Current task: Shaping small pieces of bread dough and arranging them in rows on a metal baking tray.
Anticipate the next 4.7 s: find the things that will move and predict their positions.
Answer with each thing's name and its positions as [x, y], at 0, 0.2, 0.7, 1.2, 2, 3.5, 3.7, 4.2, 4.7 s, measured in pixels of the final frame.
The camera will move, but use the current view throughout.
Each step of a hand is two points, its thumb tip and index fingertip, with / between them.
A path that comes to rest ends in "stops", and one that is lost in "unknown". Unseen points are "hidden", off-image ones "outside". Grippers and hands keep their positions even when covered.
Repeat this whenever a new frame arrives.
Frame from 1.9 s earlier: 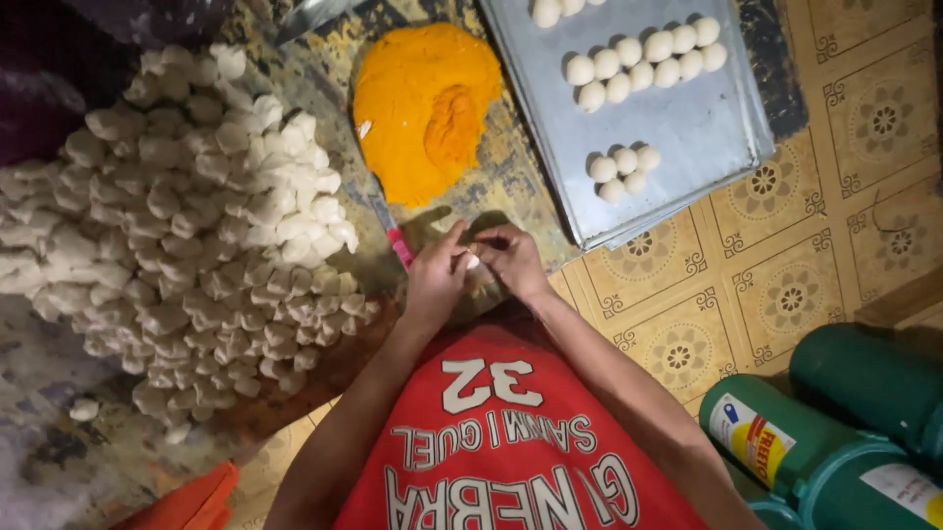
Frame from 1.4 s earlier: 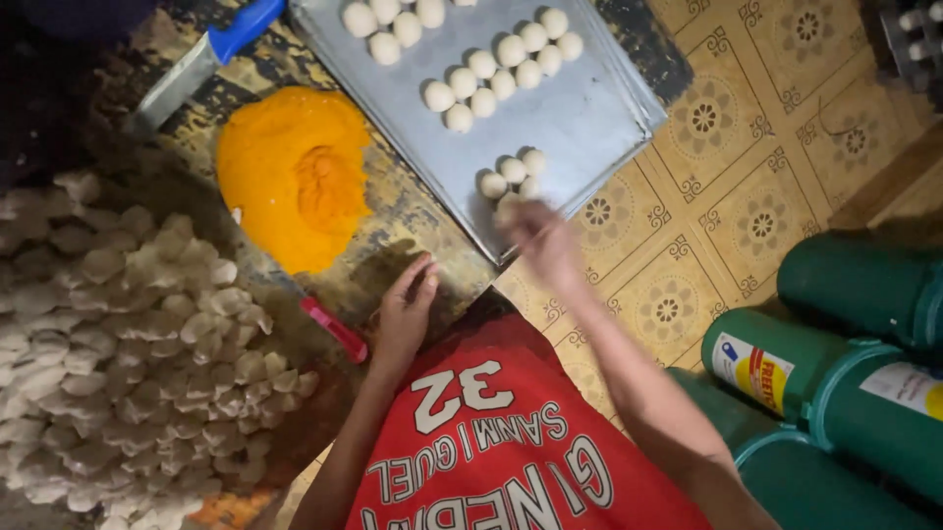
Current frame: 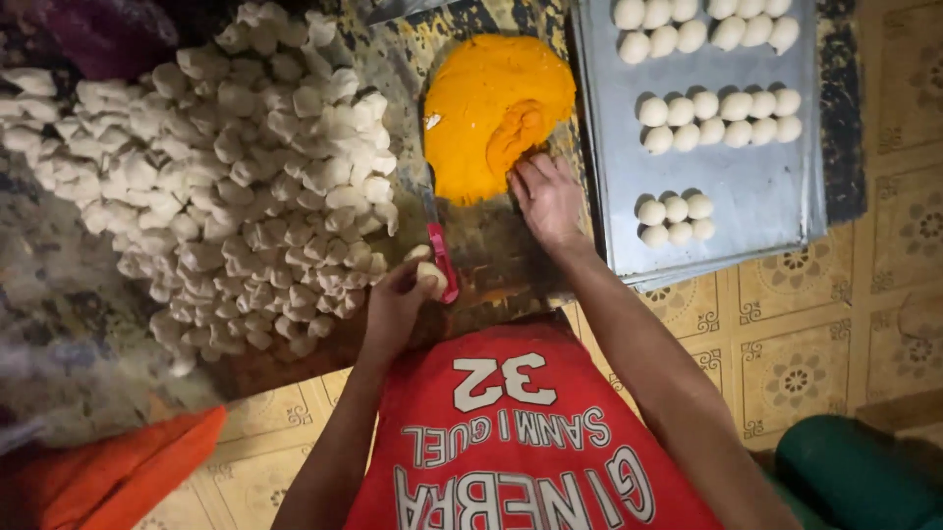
small white dough ball: [430, 277] [455, 273] [474, 238] [487, 262] [506, 266] [732, 189] [725, 200] stops
small white dough ball: [418, 253] [418, 253] [418, 253] [418, 253] [418, 253] [418, 253] [422, 258] [432, 264] [477, 241]
pinch of orange filling: hidden hidden [478, 237] [487, 262] hidden hidden hidden hidden hidden
left hand: [434, 279]/[421, 260] [463, 275]/[455, 262] [479, 238]/[474, 230] [485, 261]/[487, 243] [511, 264]/[514, 254] [467, 247]/[457, 247] [446, 261]/[434, 243] [440, 271]/[434, 259] [485, 242]/[481, 236]
right hand: [509, 176]/[516, 166] [510, 181]/[519, 178] [492, 267]/[478, 252] [485, 272]/[486, 250] [511, 275]/[510, 263] [727, 189]/[737, 181] [740, 183]/[721, 182] [517, 164]/[526, 153] [520, 234]/[510, 236]

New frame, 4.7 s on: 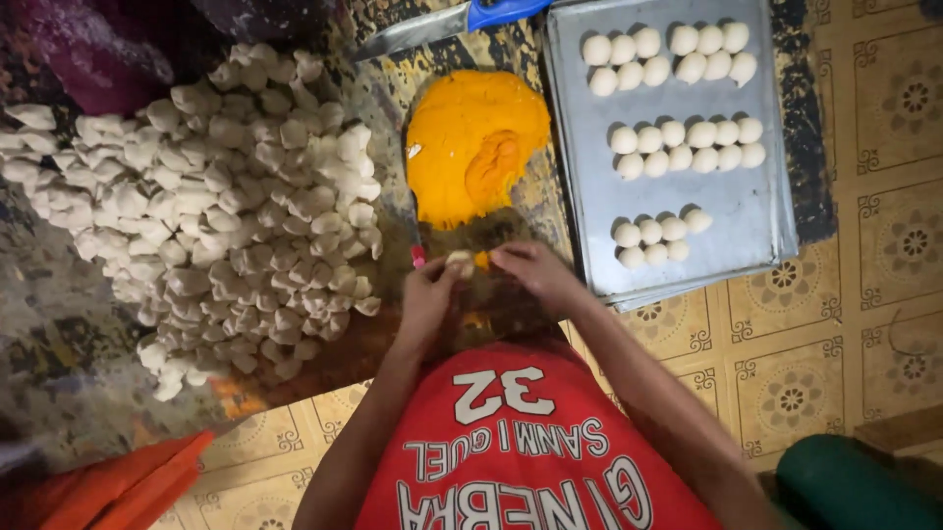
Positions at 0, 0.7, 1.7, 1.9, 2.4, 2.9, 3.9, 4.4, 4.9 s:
small white dough ball: [460, 264] [470, 281] [470, 277] [470, 276] [492, 277] [720, 248] [699, 242] stops
small white dough ball: hidden hidden hidden hidden hidden hidden [345, 191] [455, 308] [445, 256]
pinch of orange filling: [482, 259] [458, 292] hidden hidden hidden hidden hidden hidden hidden
left hand: [464, 265]/[461, 258] [442, 291]/[449, 298] [472, 298]/[486, 272] [476, 310]/[465, 271] [485, 274]/[481, 258] [576, 285]/[582, 262] [346, 198]/[340, 183] [452, 308]/[450, 296] [458, 259]/[451, 249]
right hand: [495, 257]/[486, 259] [469, 298]/[464, 282] [484, 287]/[488, 280] [472, 295]/[475, 279] [475, 288]/[482, 266] [714, 262]/[726, 238] [503, 272]/[504, 261] [505, 173]/[506, 156] [485, 262]/[485, 254]

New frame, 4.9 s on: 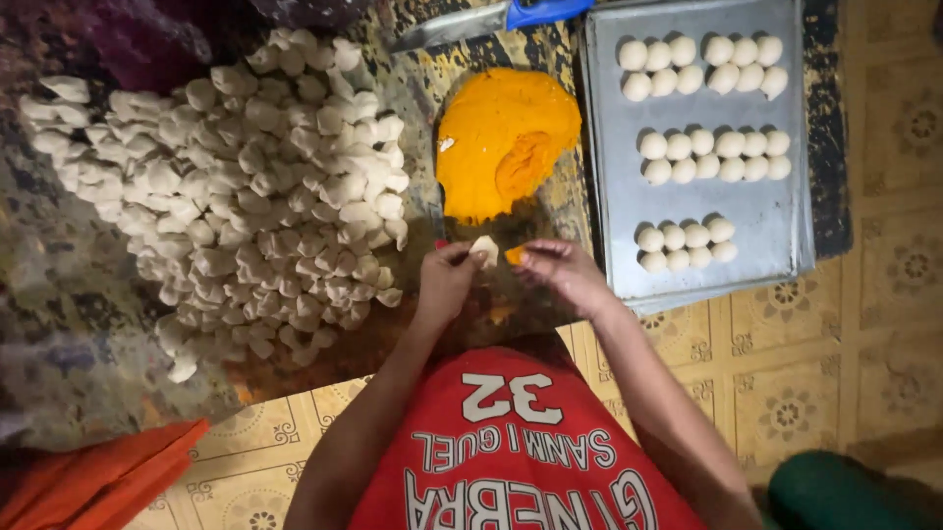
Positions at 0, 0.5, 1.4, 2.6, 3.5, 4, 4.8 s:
small white dough ball: [483, 250] [488, 263] [512, 272] [732, 224] stops
small white dough ball: hidden hidden hidden hidden [437, 162] [476, 288] [470, 285]
pinch of orange filling: [514, 255] [486, 264] hidden hidden hidden hidden hidden
left hand: [490, 254]/[483, 245] [490, 275]/[484, 253] [504, 279]/[509, 264] [574, 264]/[577, 241] [440, 179]/[428, 166] [478, 294]/[475, 283] [471, 287]/[471, 268]
right hand: [521, 258]/[519, 251] [489, 268]/[493, 251] [523, 274]/[518, 265] [677, 254]/[695, 228] [549, 210]/[550, 199] [516, 193]/[521, 183] [487, 282]/[489, 267]

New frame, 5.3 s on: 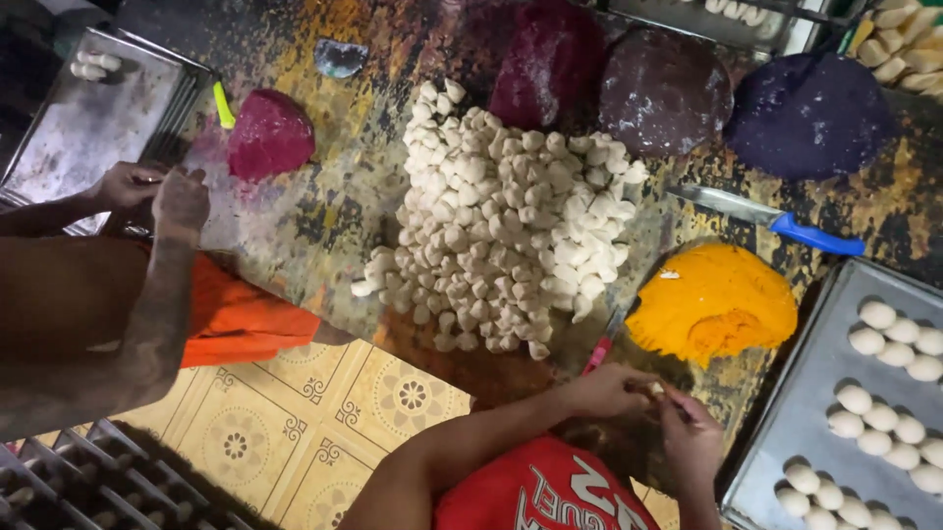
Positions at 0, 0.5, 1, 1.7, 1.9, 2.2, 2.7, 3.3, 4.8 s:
small white dough ball: [656, 389] hidden hidden [772, 482] outside outside outside stops
small white dough ball: hidden hidden hidden hidden hidden hidden hidden [632, 367] [657, 400]
left hand: [647, 400]/[664, 382] [646, 410]/[645, 408] [620, 421]/[667, 396] [719, 464]/[735, 456] [743, 481]/[764, 461] [691, 402]/[696, 389] [621, 219]/[622, 209] [637, 373]/[630, 373] [656, 414]/[663, 397]
right hand: [659, 400]/[664, 385] [643, 426]/[646, 418] [647, 424]/[658, 416] [760, 478]/[767, 468] outside outside [727, 461]/[733, 456] [729, 347]/[743, 337] [657, 413]/[659, 407]

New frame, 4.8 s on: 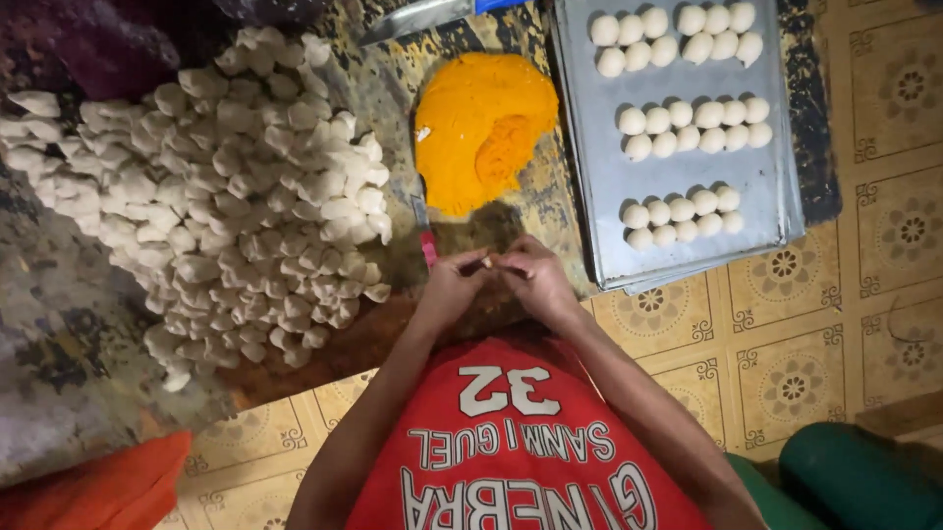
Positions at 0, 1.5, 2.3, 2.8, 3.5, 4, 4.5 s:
small white dough ball: [486, 262] [610, 243] [746, 202] stops
small white dough ball: hidden hidden hidden [429, 282] [488, 249] [466, 266] [478, 263]
pinch of orange filling: hidden hidden hidden hidden [489, 250] [467, 270] hidden
left hand: [498, 271]/[495, 251] [559, 255]/[546, 237] [395, 286]/[388, 286] [442, 295]/[434, 268] [496, 267]/[491, 247] [456, 275]/[467, 253] [481, 278]/[486, 278]
right hand: [496, 271]/[492, 266] [596, 249]/[595, 240] [534, 214]/[530, 207] [488, 180]/[494, 173] [490, 253]/[491, 235] [475, 272]/[470, 251] [492, 274]/[493, 276]

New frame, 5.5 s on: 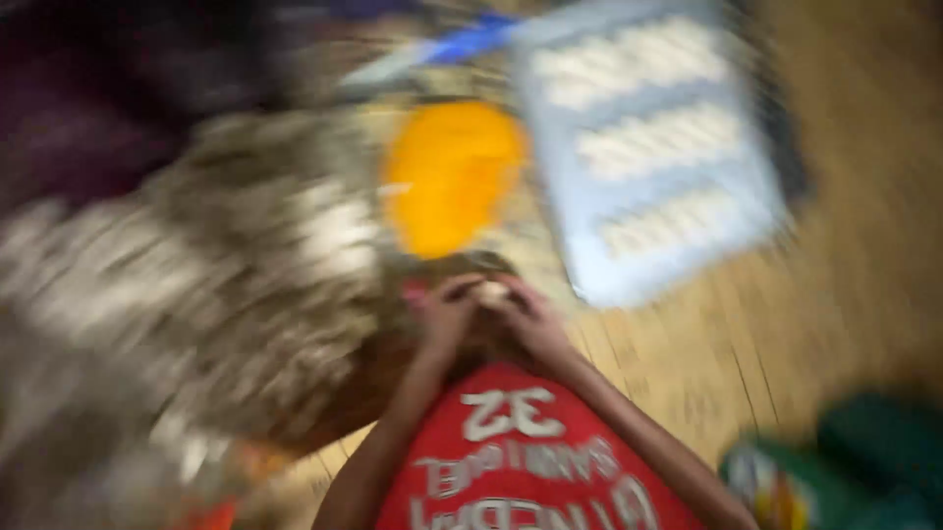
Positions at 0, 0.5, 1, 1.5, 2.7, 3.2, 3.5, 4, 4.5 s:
small white dough ball: [491, 293] [745, 250] hidden hidden hidden hidden hidden [743, 251] [743, 251]
small pink-handled knife: [414, 291] [414, 291] [414, 291] [400, 312] [413, 321] [483, 312] [495, 293] [641, 325] [688, 311]
left hand: [484, 297]/[486, 284] [588, 295]/[594, 270] [517, 309]/[517, 297] [414, 336]/[419, 323] [384, 240]/[393, 243] [394, 356]/[398, 346] [471, 338]/[472, 334] [514, 283]/[511, 273] [548, 75]/[546, 74]
right hand: [502, 316]/[501, 290] [725, 254]/[735, 240] [723, 250]/[735, 240] [471, 322]/[472, 307] [403, 353]/[422, 324] [461, 339]/[468, 328] [486, 314]/[492, 314] [639, 339]/[624, 338] [683, 315]/[685, 302]

